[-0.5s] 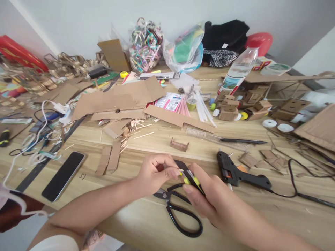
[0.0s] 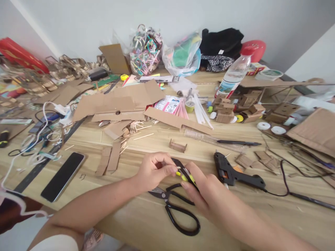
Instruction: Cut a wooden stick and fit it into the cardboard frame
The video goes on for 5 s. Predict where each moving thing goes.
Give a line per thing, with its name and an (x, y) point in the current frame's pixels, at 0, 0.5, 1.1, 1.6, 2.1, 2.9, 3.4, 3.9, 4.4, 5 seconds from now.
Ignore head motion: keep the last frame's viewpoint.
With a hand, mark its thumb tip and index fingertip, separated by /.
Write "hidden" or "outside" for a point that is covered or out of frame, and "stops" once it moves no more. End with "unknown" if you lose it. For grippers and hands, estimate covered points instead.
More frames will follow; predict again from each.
black and yellow utility knife: (189, 178) (185, 173) (190, 179) (197, 170) (192, 175) (193, 176) (193, 177) (192, 177) (190, 178) (193, 174)
thin wooden stick: (178, 167) (178, 168) (179, 168) (181, 161) (181, 165) (181, 166) (180, 166) (181, 165) stops
left hand: (186, 168)/(173, 178) (183, 167)/(174, 176) (185, 169)/(175, 179) (182, 159)/(180, 165) (183, 163)/(180, 169) (184, 165)/(177, 172) (185, 164)/(176, 174) (185, 164)/(176, 174) (186, 167)/(175, 176) (185, 164)/(178, 170)
right hand: (183, 182)/(182, 185) (187, 175)/(183, 180) (181, 183)/(187, 188) (188, 172)/(194, 175) (185, 178)/(187, 180) (187, 177)/(187, 181) (184, 179)/(188, 183) (183, 178)/(188, 183) (184, 180)/(187, 183) (187, 171)/(192, 180)

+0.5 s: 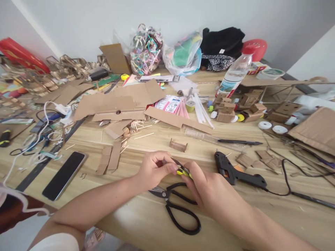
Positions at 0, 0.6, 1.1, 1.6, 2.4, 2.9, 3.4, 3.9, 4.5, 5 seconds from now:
black and yellow utility knife: (186, 172) (190, 178) (197, 169) (192, 174) (193, 174) (193, 175) (192, 176) (191, 176) (193, 172) (192, 173)
thin wooden stick: (178, 167) (179, 167) (181, 160) (181, 163) (181, 165) (181, 165) (181, 164) stops
left hand: (184, 166)/(175, 175) (185, 168)/(175, 178) (182, 158)/(180, 164) (183, 162)/(180, 168) (185, 164)/(178, 171) (185, 163)/(176, 173) (186, 163)/(176, 173) (186, 166)/(175, 175) (185, 162)/(178, 169) (185, 163)/(177, 170)
right hand: (187, 174)/(183, 179) (182, 182)/(188, 186) (188, 171)/(194, 174) (186, 177)/(188, 179) (188, 175)/(188, 180) (184, 178)/(188, 182) (184, 177)/(188, 182) (184, 179)/(187, 182) (187, 170)/(192, 179) (185, 176)/(189, 180)

